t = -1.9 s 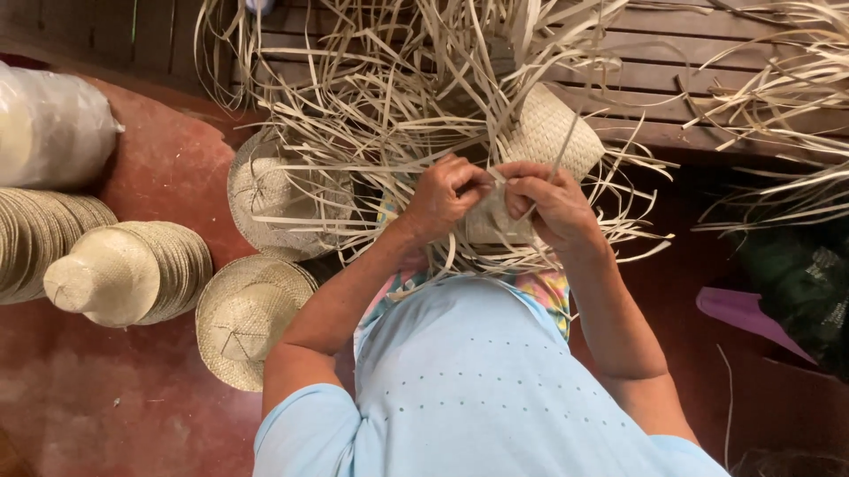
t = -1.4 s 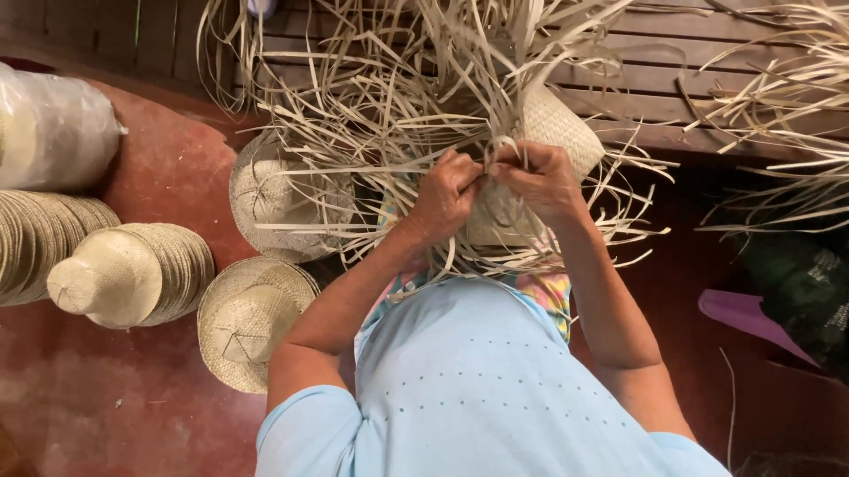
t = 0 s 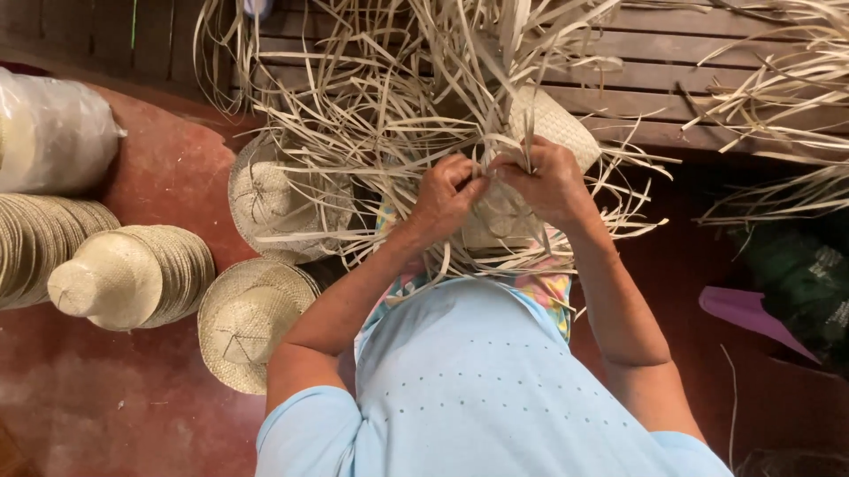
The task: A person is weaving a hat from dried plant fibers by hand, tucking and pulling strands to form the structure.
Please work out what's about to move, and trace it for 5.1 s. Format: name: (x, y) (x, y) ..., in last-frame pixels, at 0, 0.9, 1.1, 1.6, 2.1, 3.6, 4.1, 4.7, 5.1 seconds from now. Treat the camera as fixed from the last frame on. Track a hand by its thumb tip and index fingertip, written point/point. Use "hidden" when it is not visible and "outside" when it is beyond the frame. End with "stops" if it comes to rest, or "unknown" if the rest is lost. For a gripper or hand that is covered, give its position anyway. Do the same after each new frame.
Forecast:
left hand: (488, 181)/(479, 187) (495, 174)/(484, 186) (493, 168)/(482, 189) (498, 184)/(487, 188) (495, 172)/(481, 192) (430, 117)/(419, 122) (486, 164)/(478, 178) (479, 172)/(463, 178) (472, 152)/(457, 179)
right hand: (494, 175)/(492, 168) (516, 196)/(537, 201) (512, 198)/(512, 196) (518, 168)/(515, 156) (492, 181)/(497, 173) (500, 238)/(504, 245) (492, 242)/(498, 246) (492, 182)/(480, 166) (496, 179)/(494, 171)

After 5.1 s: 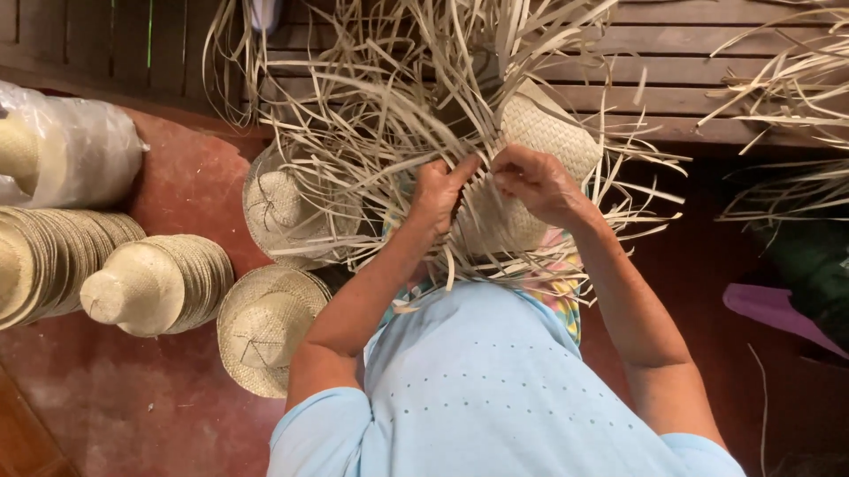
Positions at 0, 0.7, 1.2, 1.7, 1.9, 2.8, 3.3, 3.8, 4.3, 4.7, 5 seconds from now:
left hand: (471, 157)/(458, 183) (491, 184)/(453, 194) (446, 181)/(429, 178) (244, 158)/(208, 142) (486, 212)/(470, 199) (469, 191)/(469, 197) (475, 190)/(479, 190) (472, 185)/(481, 178) (478, 181)/(479, 185) (479, 183)/(481, 185) (483, 187)/(481, 185)
right hand: (496, 182)/(493, 174) (499, 176)/(497, 171) (493, 187)/(494, 212) (485, 196)/(484, 215) (487, 194)/(486, 212) (474, 180)/(471, 173) (477, 179)/(470, 176) (474, 170)/(473, 168) (488, 207)/(493, 207) (491, 207)/(492, 203) (505, 185)/(495, 176)

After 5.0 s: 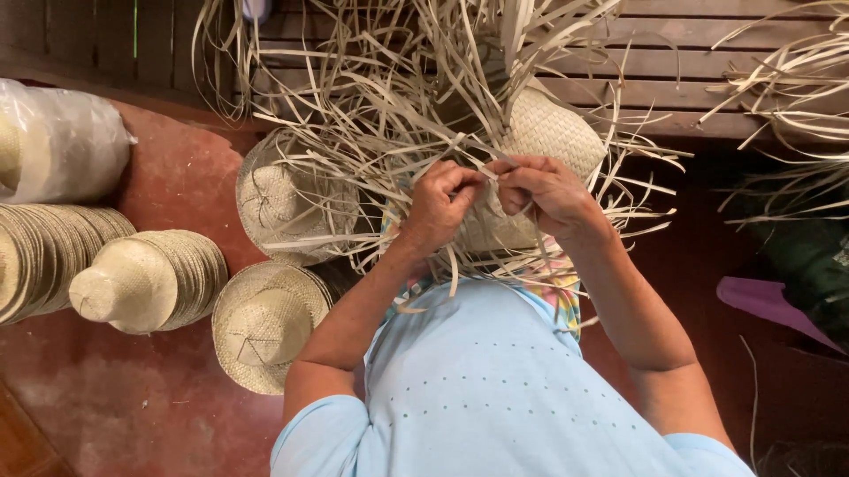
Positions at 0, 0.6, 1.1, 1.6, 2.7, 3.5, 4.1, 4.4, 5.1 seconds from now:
left hand: (484, 182)/(481, 179) (475, 176)/(475, 187) (478, 174)/(476, 175) (485, 171)/(482, 183) (486, 174)/(483, 187) (497, 170)/(492, 183) (501, 177)/(484, 186) (502, 166)/(488, 183) (490, 153)/(474, 185)
right hand: (506, 180)/(496, 171) (483, 167)/(485, 169) (485, 172)/(487, 163) (501, 207)/(503, 199) (493, 165)/(495, 174) (516, 192)/(516, 192) (515, 161)/(517, 156) (498, 167)/(500, 167) (500, 184)/(503, 179)

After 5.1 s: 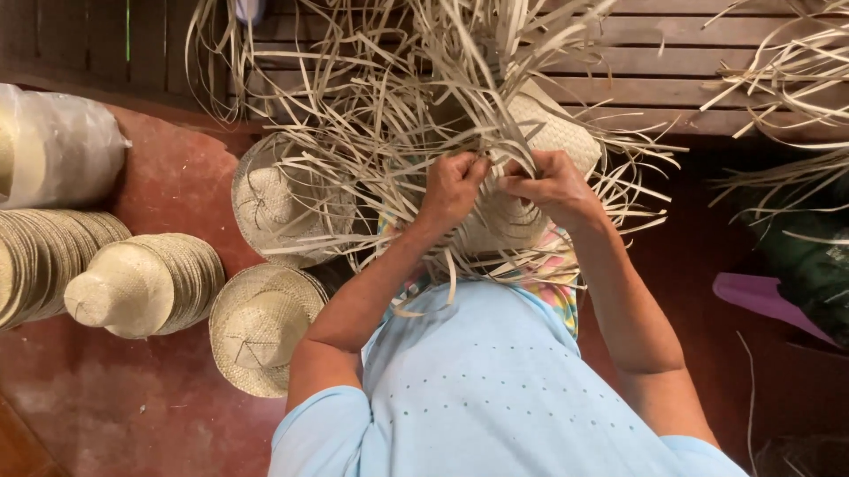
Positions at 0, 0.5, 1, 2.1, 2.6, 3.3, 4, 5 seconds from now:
left hand: (486, 157)/(471, 188) (489, 170)/(475, 190) (486, 159)/(480, 175) (470, 164)/(470, 176) (412, 144)/(382, 148) (493, 163)/(470, 188) (495, 164)/(476, 170) (479, 175)/(468, 169)
right hand: (497, 187)/(500, 181) (673, 164)/(723, 133) (505, 233)/(508, 234) (496, 229)/(502, 234) (498, 230)/(501, 238) (496, 227)/(504, 233) (495, 162)/(487, 147) (498, 173)/(492, 168)

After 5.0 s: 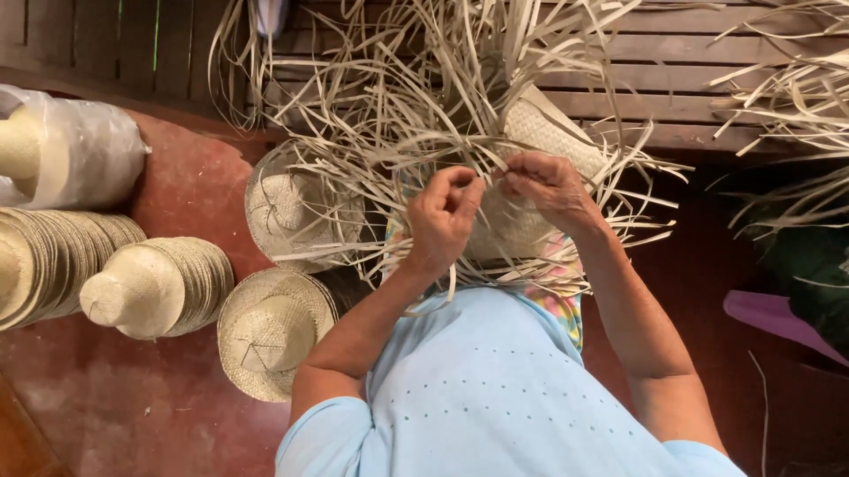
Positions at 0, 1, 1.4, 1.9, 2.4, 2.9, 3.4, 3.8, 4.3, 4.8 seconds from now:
left hand: (482, 181)/(472, 175) (479, 176)/(463, 166) (472, 186)/(467, 187) (472, 195)/(473, 190) (474, 188)/(474, 187) (469, 184)/(475, 182) (480, 186)/(482, 184) (482, 183)/(483, 184) (482, 192)/(478, 184) (480, 183)/(475, 192)
right hand: (502, 180)/(496, 175) (496, 188)/(501, 204) (490, 205)/(486, 212) (461, 179)/(458, 171) (473, 175)/(464, 167) (477, 185)/(474, 180) (496, 199)/(498, 207) (492, 209)/(498, 208) (499, 173)/(489, 166) (484, 180)/(482, 175)

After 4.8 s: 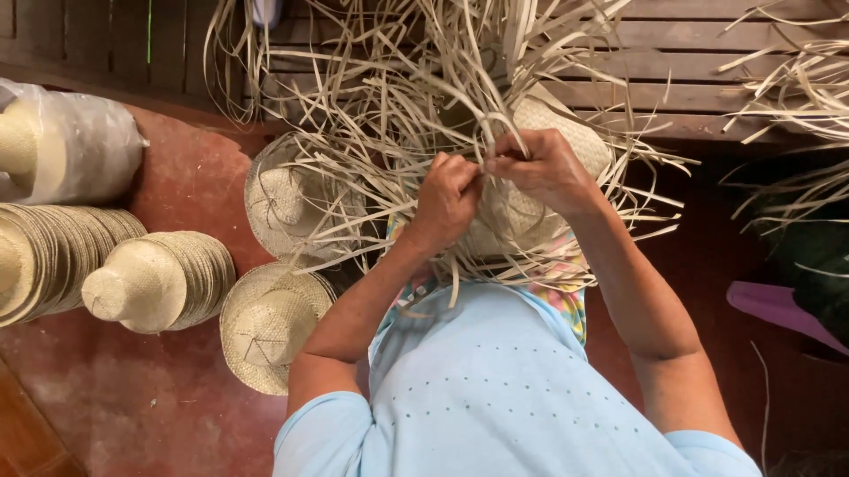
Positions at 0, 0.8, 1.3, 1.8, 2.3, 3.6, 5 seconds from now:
left hand: (483, 177)/(479, 187) (489, 157)/(478, 183) (492, 165)/(483, 184) (495, 179)/(486, 185) (493, 171)/(488, 181) (500, 176)/(492, 182) (494, 164)/(479, 185)
right hand: (488, 175)/(486, 169) (505, 200)/(511, 192) (510, 192)/(507, 190) (520, 187)/(518, 183) (494, 164)/(508, 161) (526, 173)/(519, 164) (695, 157)/(748, 162)

